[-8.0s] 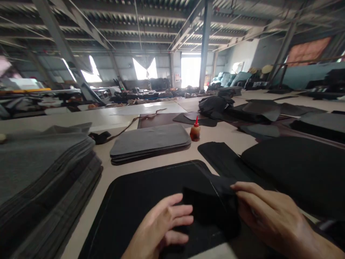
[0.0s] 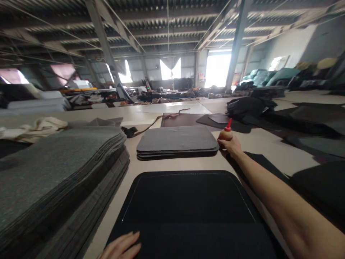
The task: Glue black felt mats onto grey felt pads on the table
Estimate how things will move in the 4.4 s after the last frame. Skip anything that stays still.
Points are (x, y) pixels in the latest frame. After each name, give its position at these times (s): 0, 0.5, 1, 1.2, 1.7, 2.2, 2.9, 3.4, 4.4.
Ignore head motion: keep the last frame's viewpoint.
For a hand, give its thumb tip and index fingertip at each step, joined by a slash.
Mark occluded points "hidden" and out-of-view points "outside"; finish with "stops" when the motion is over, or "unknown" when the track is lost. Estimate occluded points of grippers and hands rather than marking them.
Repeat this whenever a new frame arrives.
glue bottle with red nozzle: (226, 136) (229, 161) (195, 223) (160, 252) (133, 256) outside outside outside outside
right hand: (217, 139)/(222, 137) (228, 171)/(227, 155) (198, 233)/(199, 203) (161, 254)/(163, 232) (142, 253)/(140, 244) (131, 252)/(125, 251) outside/(119, 258) (159, 256)/(163, 252) (341, 240)/outside

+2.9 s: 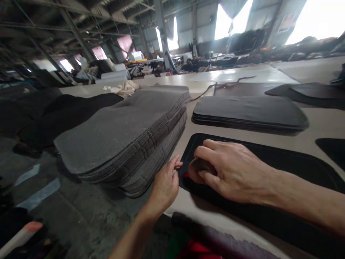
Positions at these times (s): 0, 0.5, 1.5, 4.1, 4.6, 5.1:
glue bottle with red nozzle: (198, 170) (237, 180) outside hidden hidden hidden
grey felt pad: (123, 124) (123, 124) (123, 124) (123, 124) (123, 124) (131, 120)
right hand: (202, 167)/(204, 168) (240, 178)/(245, 177) unknown

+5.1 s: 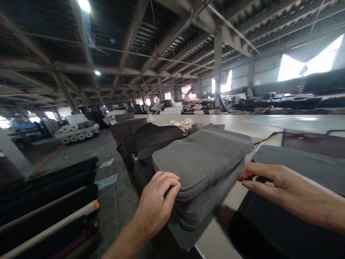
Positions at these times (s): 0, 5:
grey felt pad: (201, 155) (334, 253)
left hand: (178, 185)/(180, 190) (274, 215)/(255, 194)

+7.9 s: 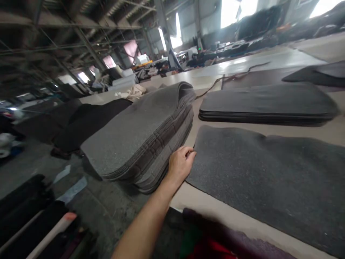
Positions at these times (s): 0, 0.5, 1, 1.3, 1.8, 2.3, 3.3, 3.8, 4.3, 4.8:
grey felt pad: (267, 176) (266, 179) (275, 182) (271, 183) (262, 179) (262, 179) (261, 167) (261, 168) (263, 167) (265, 174)
left hand: (194, 153)/(196, 152) (194, 155)/(192, 151) (235, 160)/(237, 158) (269, 179)/(265, 157) (231, 146)/(221, 134) (259, 150)/(266, 153) (257, 147)/(269, 143) (258, 146)/(268, 140) (256, 148)/(267, 136) (269, 161)/(277, 153)

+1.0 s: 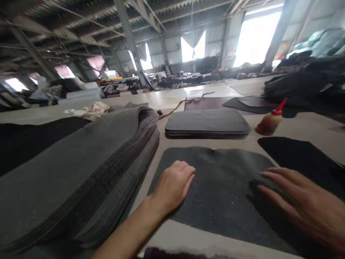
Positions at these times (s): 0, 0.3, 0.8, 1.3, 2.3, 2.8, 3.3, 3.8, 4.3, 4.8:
grey felt pad: (221, 193) (222, 193) (217, 190) (216, 191) (214, 179) (214, 180) (215, 179) (217, 185) (217, 182) (220, 181)
left hand: (192, 178)/(194, 175) (219, 190)/(215, 169) (191, 163)/(183, 152) (211, 164)/(216, 166) (210, 162)/(217, 157) (210, 160)/(216, 154) (209, 163)/(214, 151) (218, 173)/(222, 165) stops

